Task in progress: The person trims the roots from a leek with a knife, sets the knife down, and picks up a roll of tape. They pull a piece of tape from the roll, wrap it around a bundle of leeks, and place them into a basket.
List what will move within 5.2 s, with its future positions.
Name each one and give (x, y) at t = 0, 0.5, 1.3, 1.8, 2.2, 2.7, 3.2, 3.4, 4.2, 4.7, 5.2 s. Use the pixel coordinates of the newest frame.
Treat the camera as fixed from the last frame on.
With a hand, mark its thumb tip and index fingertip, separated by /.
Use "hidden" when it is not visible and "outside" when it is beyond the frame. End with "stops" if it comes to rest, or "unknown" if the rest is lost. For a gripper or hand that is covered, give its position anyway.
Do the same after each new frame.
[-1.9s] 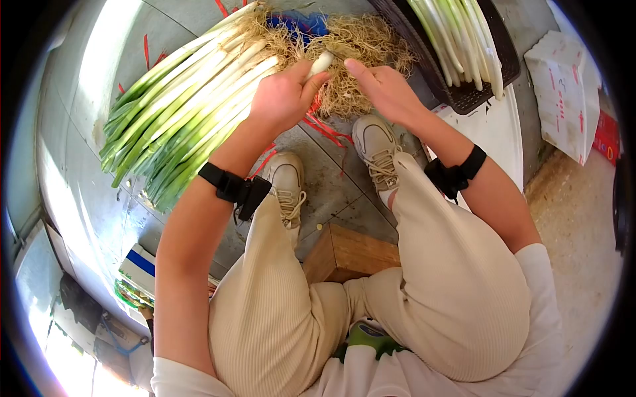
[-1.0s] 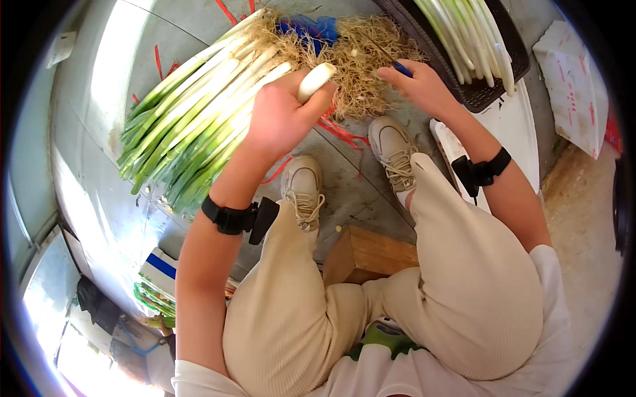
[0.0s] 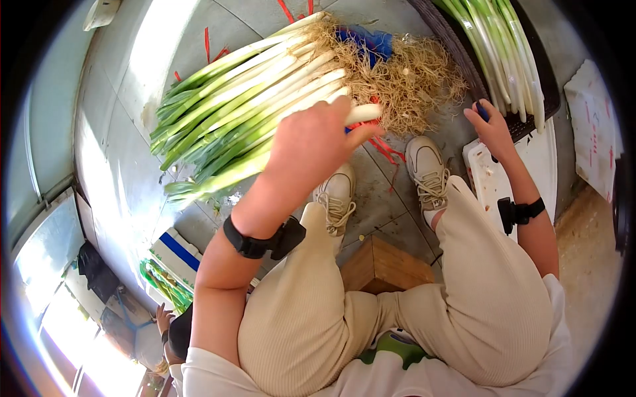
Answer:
blue-handled knife: (478, 106) (493, 159) (536, 195) (524, 190) (523, 192) (512, 200) (512, 200) (512, 200) hidden hidden hidden
roll of clear tape: hidden (511, 212) (511, 212) (511, 212) (511, 212) (508, 212) (514, 211) (517, 182) (468, 127) (428, 122) (421, 118)
pair of trimmed leeks: hidden hidden hidden hidden hidden hidden (240, 117) (242, 119) (254, 115) stops
left hand: (372, 129)/(338, 121) (264, 86)/(264, 71) (271, 95)/(278, 76) (255, 90)/(272, 69) (260, 87)/(255, 63) (259, 94)/(261, 74) (291, 104)/(291, 85) (292, 105)/(291, 86) (300, 105)/(304, 81) (399, 130)/(406, 99) (395, 119)/(397, 91)
right hand: (467, 109)/(476, 117) (507, 159)/(513, 158) (523, 199)/(529, 200) (522, 197)/(527, 193) (515, 197)/(519, 202) (508, 209)/(512, 204) (519, 204)/(521, 204) (519, 183)/(519, 170) (472, 130)/(463, 93) (436, 113)/(408, 72) (432, 123)/(419, 73)

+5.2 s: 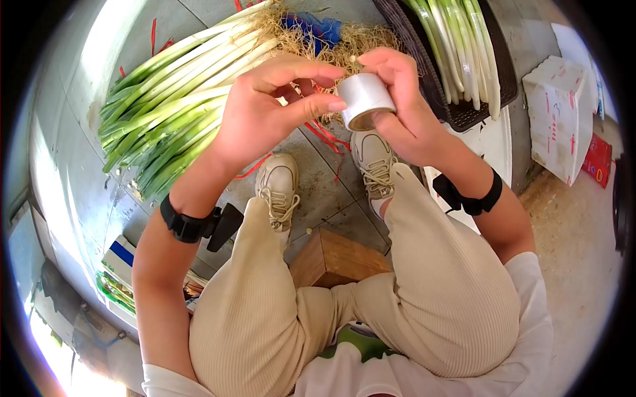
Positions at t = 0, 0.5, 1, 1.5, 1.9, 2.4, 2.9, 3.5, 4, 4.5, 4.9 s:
roll of clear tape: (366, 101) (369, 116) (375, 102) (349, 102) (342, 130) (336, 131) (338, 129) (336, 113) (331, 96) (320, 95) (327, 115)
left hand: (336, 103)/(339, 73) (339, 107)/(343, 94) (336, 93)/(337, 89) (306, 54)/(312, 60) (302, 49)/(316, 60) (296, 48)/(315, 57) (265, 47)/(296, 60) (304, 102)/(302, 113) (321, 93)/(324, 96) (298, 83)/(307, 85) (310, 105)/(320, 103)
right hand: (378, 106)/(365, 53) (384, 113)/(355, 55) (383, 108)/(364, 49) (364, 130)/(345, 62) (359, 150)/(330, 75) (349, 149)/(315, 94) (351, 139)/(321, 103) (343, 128)/(320, 67) (355, 117)/(342, 44) (376, 97)/(359, 38) (363, 91)/(343, 87)

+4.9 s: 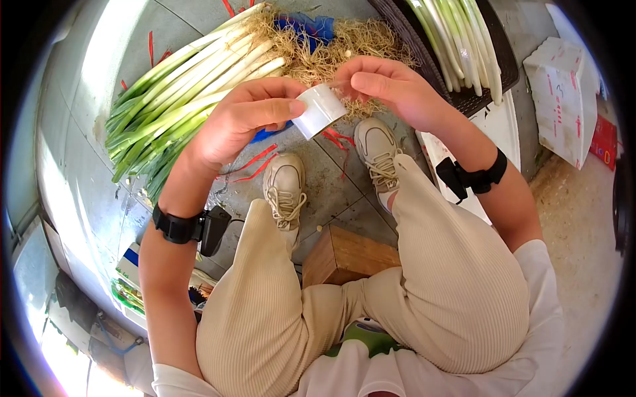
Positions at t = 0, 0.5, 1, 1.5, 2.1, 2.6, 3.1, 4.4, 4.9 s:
roll of clear tape: (318, 110) (322, 110) (337, 129) (334, 118) (344, 110) stops
left hand: (300, 102)/(312, 99) (300, 114)/(319, 99) (318, 129)/(340, 117) (319, 102)/(321, 83) (305, 111)/(313, 93) (297, 88)/(294, 80) (319, 109)/(318, 86) (193, 122)/(200, 127) (188, 100)/(197, 115)
right hand: (353, 83)/(334, 81) (367, 180)/(353, 163) (349, 136)/(341, 98) (340, 123)/(349, 120) (345, 93)/(350, 106) (340, 110)/(336, 108) (338, 111)/(341, 110) (345, 90)/(340, 97) (341, 94)/(336, 100)

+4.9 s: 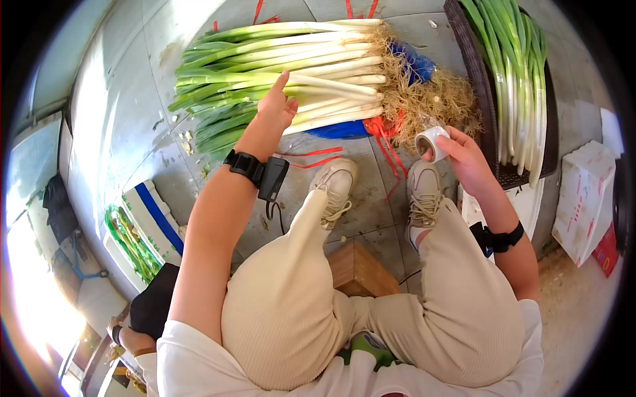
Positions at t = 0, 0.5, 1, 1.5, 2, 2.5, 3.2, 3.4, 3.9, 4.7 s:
roll of clear tape: (432, 144) (440, 150) (454, 148) (477, 137) (469, 101) (449, 101) (441, 105) (435, 108) (435, 106) (430, 113)
pair of trimmed leeks: (278, 84) (281, 79) (289, 88) (345, 53) (384, 52) (408, 59) (398, 67) (390, 69) stops
left hand: (285, 70)/(282, 88) (290, 61)/(284, 76) (285, 72)/(287, 76) (369, 53)/(356, 33) (408, 27)/(396, 15) (414, 26)/(418, 18) (406, 24)/(413, 32) (386, 28)/(388, 37) (370, 30)/(384, 35) (411, 37)/(405, 39)
right hand: (438, 134)/(429, 136) (447, 142)/(440, 144) (462, 142)/(452, 141) (485, 134)/(475, 129) (472, 109)/(462, 98) (437, 125)/(444, 96) (432, 130)/(435, 99) (426, 132)/(428, 101) (426, 129)/(428, 101) (421, 135)/(423, 107)

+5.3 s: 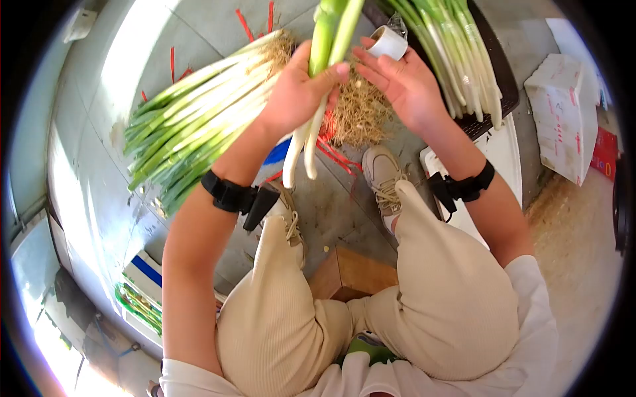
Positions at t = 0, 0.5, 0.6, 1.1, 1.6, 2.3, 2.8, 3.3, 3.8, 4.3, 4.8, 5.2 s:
roll of clear tape: (387, 45) outside hidden hidden hidden hidden hidden (610, 214) (498, 272) (550, 237) (563, 215) (521, 256)
pair of trimmed leeks: (323, 69) (475, 62) (528, 72) hidden hidden hidden hidden hidden hidden hidden hidden hidden
left hand: (347, 64)/(339, 54) (471, 104)/(443, 73) (510, 117)/(479, 67) unknown
right hand: (382, 53)/(379, 39) (538, 16)/outside unknown

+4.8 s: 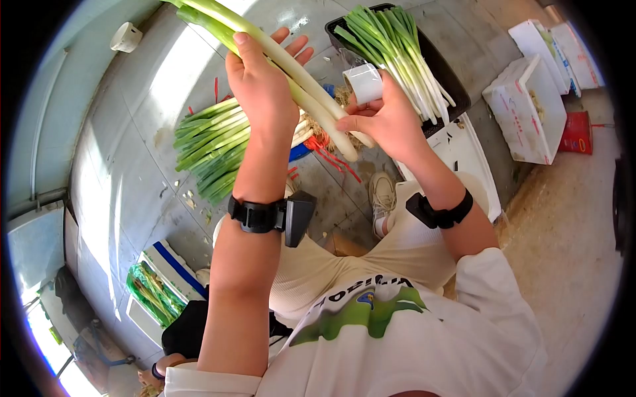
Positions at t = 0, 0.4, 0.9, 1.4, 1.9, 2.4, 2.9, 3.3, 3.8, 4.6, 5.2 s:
roll of clear tape: (364, 84) (352, 95) (358, 89) (354, 92) (400, 75) (424, 76) (432, 74) (426, 75) (431, 78) hidden hidden
pair of trimmed leeks: (266, 60) (276, 62) (281, 63) (286, 60) (342, 51) (378, 56) (394, 63) (393, 65) (388, 67) (423, 107) (431, 99)
left hand: (242, 33)/(260, 34) (278, 22)/(275, 33) (253, 26)/(275, 29) (278, 20)/(290, 40) (360, 44)/(349, 46) (396, 65)/(380, 52) (398, 64)/(391, 64) (396, 61)/(383, 71) (385, 54)/(380, 73) (416, 91)/(411, 124) (427, 128)/(415, 90)
right hand: (339, 119)/(356, 85) (342, 119)/(345, 96) (340, 120)/(349, 88) (339, 118)/(344, 90) (404, 64)/(391, 70) (426, 65)/(414, 72) (418, 58)/(432, 78) (410, 58)/(429, 76) (407, 65)/(437, 65) (432, 126)/(410, 85) (435, 111)/(424, 84)

